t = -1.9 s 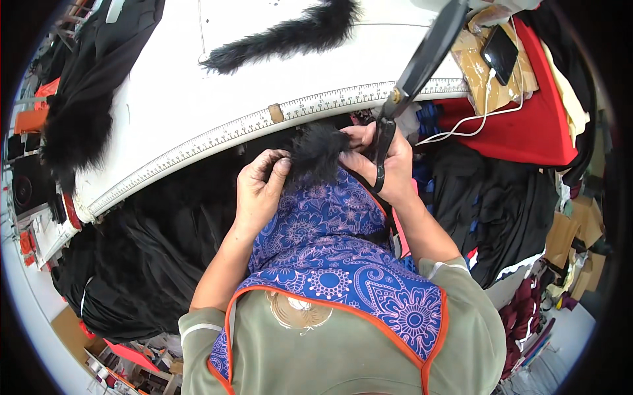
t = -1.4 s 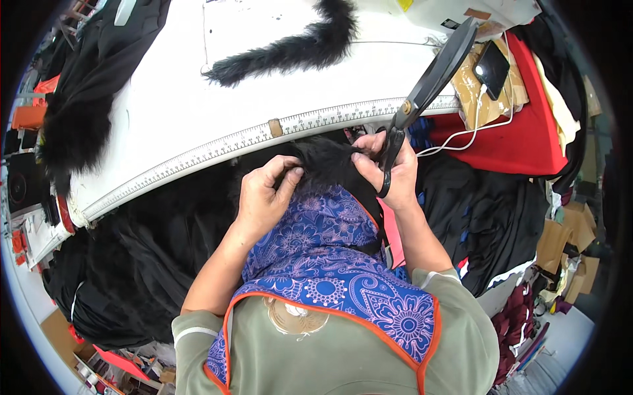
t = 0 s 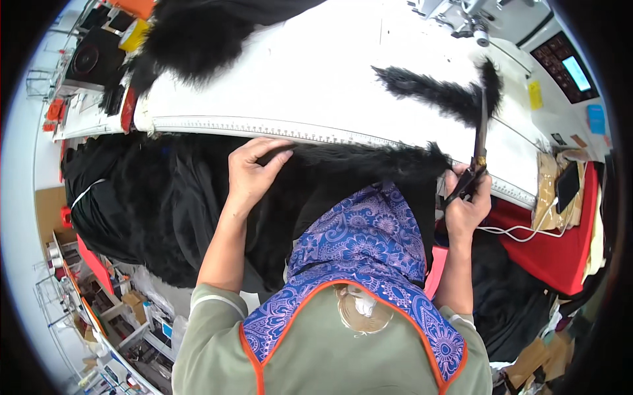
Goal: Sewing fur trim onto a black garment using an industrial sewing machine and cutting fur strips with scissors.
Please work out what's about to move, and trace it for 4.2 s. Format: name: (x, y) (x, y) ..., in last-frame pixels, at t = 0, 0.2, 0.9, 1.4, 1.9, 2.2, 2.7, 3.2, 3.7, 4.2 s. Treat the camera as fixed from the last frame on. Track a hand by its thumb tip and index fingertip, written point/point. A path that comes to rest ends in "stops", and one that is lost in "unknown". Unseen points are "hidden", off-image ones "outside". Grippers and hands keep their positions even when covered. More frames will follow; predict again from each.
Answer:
large black tailor's scissors: (480, 158) (483, 155) (525, 161) (451, 168) (389, 139) (382, 134) (420, 136) (429, 128) (431, 124) (433, 122)
black fur strip: (361, 160) (354, 154) (396, 92) (379, 39) (353, 65) (297, 109) (166, 97) (165, 67) (115, 59) (106, 77)
left hand: (287, 154)/(289, 141) (268, 145)/(267, 133) (301, 81)/(298, 71) (373, 46)/(367, 45) (359, 68)/(352, 65) (361, 78)/(353, 72) (157, 57)/(157, 53) (157, 72)/(169, 49) (103, 59)/(96, 54) (98, 78)/(93, 82)
right hand: (450, 172)/(461, 172) (452, 173)/(462, 172) (504, 157)/(514, 155) (428, 228)/(442, 210) (387, 199)/(395, 203) (380, 185)/(389, 196) (415, 189)/(421, 193) (421, 178)/(432, 183) stops

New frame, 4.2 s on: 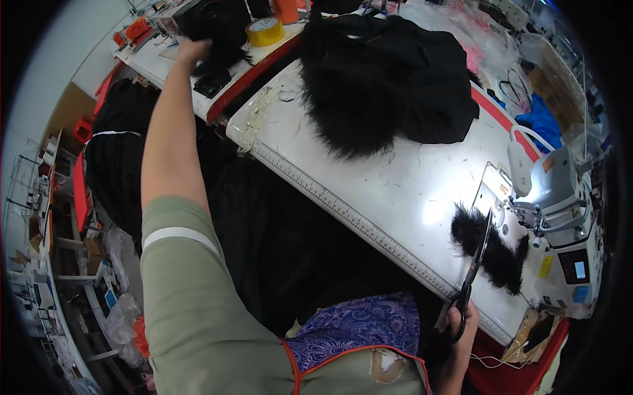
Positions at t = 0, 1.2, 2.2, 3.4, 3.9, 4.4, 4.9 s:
large black tailor's scissors: (473, 272) (472, 275) (476, 279) (460, 284) (508, 286) (501, 300) (482, 354)
black fur strip: (220, 51) (238, 50) (215, 67) stops
long black fur strip: hidden hidden hidden outside (429, 279) (455, 292) (412, 340)
left hand: (208, 44)/(199, 42) (243, 28)/(241, 23) (295, 53)/(289, 61) outside (424, 266)/(419, 265) (451, 290)/(452, 289) (400, 286)/(413, 268)
right hand: (449, 307)/(452, 310) (441, 317)/(447, 319) (440, 323)/(447, 327) (425, 328)/(439, 328) (434, 318)/(466, 303) (445, 321)/(462, 319) (442, 372)/(460, 356)

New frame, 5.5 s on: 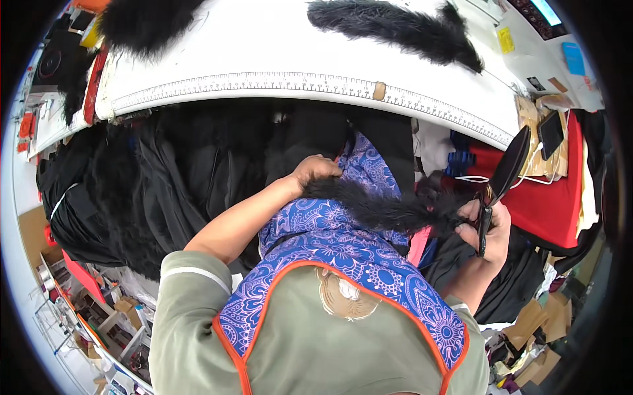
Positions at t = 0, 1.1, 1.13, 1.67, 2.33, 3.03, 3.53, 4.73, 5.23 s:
large black tailor's scissors: (493, 188) (457, 144) (458, 146) (443, 227) (429, 210) (458, 166) (474, 116) (447, 89) (451, 91)
long black fur strip: (381, 205) (409, 187) (410, 188) (415, 177) (413, 190) (424, 183) (410, 144) (332, 109) (302, 96)
left hand: (335, 186)/(331, 181) (404, 179)/(406, 185) (406, 179)/(408, 184) (432, 164)/(430, 160) (434, 188)/(433, 182) (422, 189)/(430, 175) (378, 139)/(374, 138) (252, 112)/(250, 101) (213, 101)/(207, 90)
right hand: (456, 233)/(474, 218) (427, 188)/(441, 176) (429, 190)/(444, 178) (417, 268)/(440, 256) (407, 252)/(426, 241) (429, 193)/(441, 189) (439, 147)/(453, 145) (421, 115)/(432, 113) (426, 115)/(436, 113)

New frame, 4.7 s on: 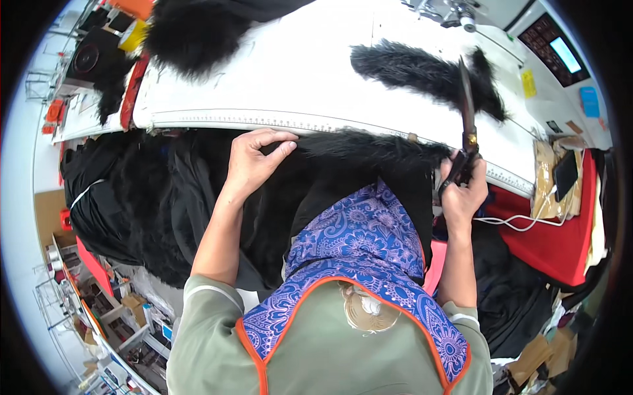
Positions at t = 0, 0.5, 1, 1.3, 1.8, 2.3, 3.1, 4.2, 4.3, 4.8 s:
large black tailor's scissors: (471, 136) (474, 138) (526, 146) (529, 162) (408, 141) (405, 141) (472, 148) (460, 125) (460, 125) (484, 135)
long black fur strip: (366, 151) (340, 137) (407, 90) (406, 62) (372, 67) (329, 127) (409, 180) (371, 159) (360, 154) (337, 142)
left hand: (292, 147)/(291, 135) (255, 130)/(250, 119) (299, 79)/(295, 63) (396, 52)/(382, 41) (387, 73)/(379, 63) (385, 91)/(378, 83) (414, 196)/(412, 169) (298, 159)/(299, 154) (278, 154)/(282, 147) (247, 134)/(246, 125)
right hand: (445, 161)/(456, 159) (450, 161)/(459, 159) (505, 146)/(519, 144) (490, 176)/(511, 169) (399, 209)/(412, 200) (396, 197)/(414, 201) (421, 191)/(441, 185) (435, 158)/(449, 156) (436, 159)/(448, 156) (448, 161)/(458, 158)

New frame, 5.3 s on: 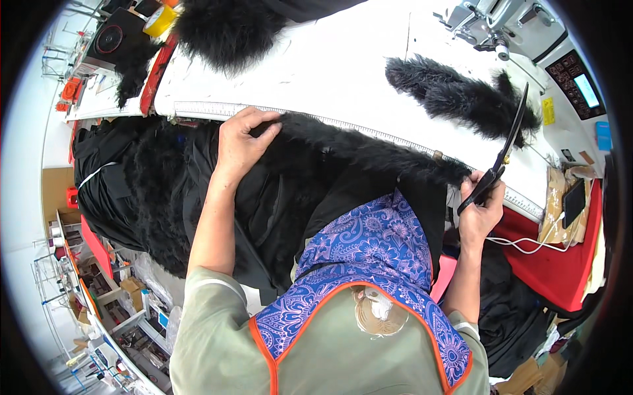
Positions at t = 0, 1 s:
large black tailor's scissors: (483, 163) (436, 174)
long black fur strip: (366, 150) (458, 95)
left hand: (275, 127)/(273, 117) (421, 79)/(417, 73)

